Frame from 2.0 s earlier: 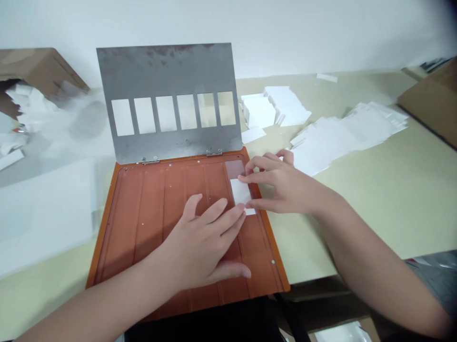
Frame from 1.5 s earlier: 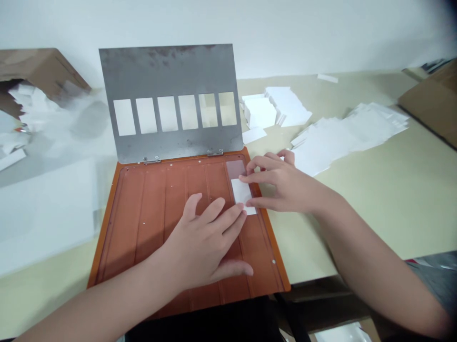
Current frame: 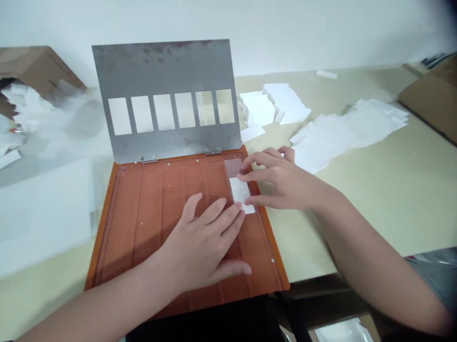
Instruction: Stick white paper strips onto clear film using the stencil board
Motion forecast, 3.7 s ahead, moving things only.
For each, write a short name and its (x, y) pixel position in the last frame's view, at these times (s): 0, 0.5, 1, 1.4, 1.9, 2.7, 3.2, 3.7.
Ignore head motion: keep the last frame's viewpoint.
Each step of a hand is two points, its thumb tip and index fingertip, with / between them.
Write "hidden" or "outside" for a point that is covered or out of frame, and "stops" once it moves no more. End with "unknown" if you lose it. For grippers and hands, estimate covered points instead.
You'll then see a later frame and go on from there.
right hand: (245, 199)/(243, 186) (244, 195)/(241, 186) (244, 176)/(234, 171) (243, 188)/(244, 195) (245, 191)/(247, 204) (249, 198)/(250, 210) (258, 193)/(248, 205) (244, 195)/(239, 181)

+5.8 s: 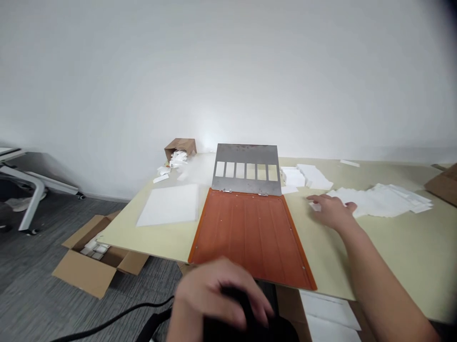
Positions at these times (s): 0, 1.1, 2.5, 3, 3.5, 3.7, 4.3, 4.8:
clear plastic backing sheet: hidden (210, 170) (250, 175) (254, 188) stops
left hand: (252, 293)/(252, 279) (194, 179)/(192, 167) (232, 192)/(231, 184) (234, 199)/(242, 197) stops
right hand: (318, 211)/(307, 202) (270, 191)/(268, 182) (259, 191)/(256, 187) (246, 203)/(237, 206) (244, 203)/(235, 206) (243, 203)/(237, 208) (244, 202)/(239, 207) (245, 201)/(240, 205)

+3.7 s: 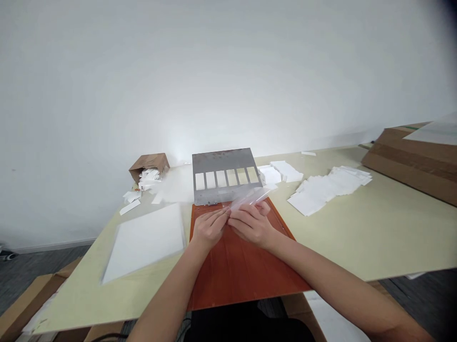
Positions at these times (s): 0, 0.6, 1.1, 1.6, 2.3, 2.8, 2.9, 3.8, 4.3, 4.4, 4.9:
clear plastic backing sheet: (241, 198) (242, 198) (242, 199) (242, 199) (244, 200) (246, 198) (245, 198) (230, 183) (226, 183) stops
translucent film strip: hidden hidden hidden hidden hidden hidden hidden (239, 193) (235, 199) (233, 201) (232, 203)
left hand: (224, 216)/(234, 213) (226, 216)/(233, 212) (224, 217)/(235, 210) (225, 216)/(235, 211) (224, 216)/(234, 210) (232, 219)/(233, 204) (235, 219)/(230, 199) (228, 214)/(208, 184) (226, 212)/(201, 184) stops
right hand: (234, 217)/(230, 225) (235, 216)/(231, 223) (236, 214)/(231, 220) (236, 214)/(232, 222) (236, 215)/(229, 221) (238, 212)/(233, 219) (238, 210)/(234, 216) (241, 206)/(235, 211) stops

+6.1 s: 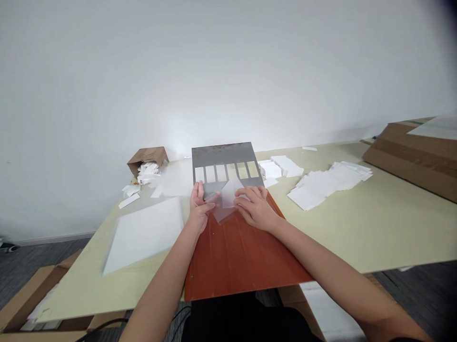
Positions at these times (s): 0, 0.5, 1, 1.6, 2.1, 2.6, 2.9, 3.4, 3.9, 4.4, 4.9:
clear plastic backing sheet: (221, 190) (222, 201) (231, 205) (229, 205) (228, 206) (227, 205) (225, 203) (227, 201) (231, 179) (231, 179) (225, 199)
translucent film strip: (231, 194) (237, 203) (268, 224) (278, 229) (271, 221) (268, 216) (268, 215) (269, 215) (267, 215) stops
left hand: (217, 204)/(197, 177) (217, 202)/(197, 177) (224, 205)/(201, 178) (221, 199)/(200, 178) (219, 197)/(200, 178) (214, 194)/(199, 177) (207, 187)/(195, 177) (204, 188)/(193, 178) (223, 204)/(213, 181) (227, 208)/(218, 182) (222, 214)/(215, 178)
right hand: (239, 203)/(236, 206) (254, 215)/(253, 221) (291, 247)/(290, 255) (293, 258)/(286, 248) (283, 247)/(278, 239) (278, 240)/(278, 238) (279, 238)/(277, 234) (282, 236)/(274, 230) (248, 220)/(242, 212) (225, 202)/(214, 208) (239, 207)/(232, 210)

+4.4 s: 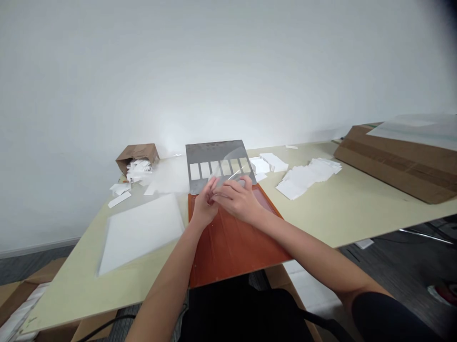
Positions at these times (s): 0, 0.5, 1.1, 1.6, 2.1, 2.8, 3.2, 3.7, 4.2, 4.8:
clear plastic backing sheet: (228, 173) (223, 192) (222, 190) (223, 185) (220, 180) (219, 176) (218, 177) (216, 176) (219, 177) (224, 174)
translucent film strip: hidden (227, 196) (245, 207) (258, 214) (258, 217) (252, 210) stops
left hand: (225, 200)/(215, 176) (222, 205)/(212, 173) (214, 201)/(204, 172) (212, 201)/(200, 171) (210, 195)/(197, 170) (205, 187)/(194, 170) (204, 186)/(197, 171) (203, 186)/(195, 171) (204, 185)/(203, 171) (209, 189)/(204, 173)
right hand: (223, 194)/(213, 201) (236, 198)/(229, 202) (262, 221)/(259, 227) (273, 234)/(271, 241) (267, 233)/(264, 230) (265, 225)/(254, 220) (265, 225)/(256, 222) (267, 225)/(255, 220) (231, 207)/(223, 202) (216, 196)/(207, 199)

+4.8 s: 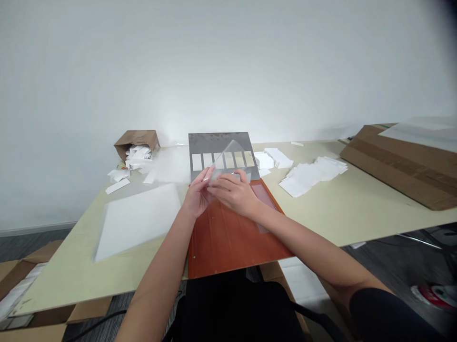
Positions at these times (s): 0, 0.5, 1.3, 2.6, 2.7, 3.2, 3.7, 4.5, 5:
clear plastic backing sheet: (229, 165) (220, 166) (214, 181) (171, 178) (172, 168) stops
translucent film strip: hidden (228, 189) (243, 226) (245, 215) (244, 213) stops
clear plastic film sheet: (139, 219) (139, 219) (139, 219) (139, 219) (139, 219) (139, 219) (139, 219) (134, 221) (134, 227)
left hand: (211, 181)/(207, 164) (206, 177)/(198, 160) (199, 178)/(197, 163) (180, 182)/(160, 164) (180, 182)/(153, 164) (179, 184)/(180, 181) (183, 186)/(186, 180) (183, 201)/(161, 191) (168, 203)/(155, 195)
right hand: (218, 188)/(209, 191) (231, 202)/(223, 205) (262, 243)/(258, 249) (254, 244)/(251, 244) (254, 243)/(249, 241) (253, 241)/(247, 228) (254, 244)/(247, 227) (271, 258)/(262, 237) (257, 275)/(249, 255)

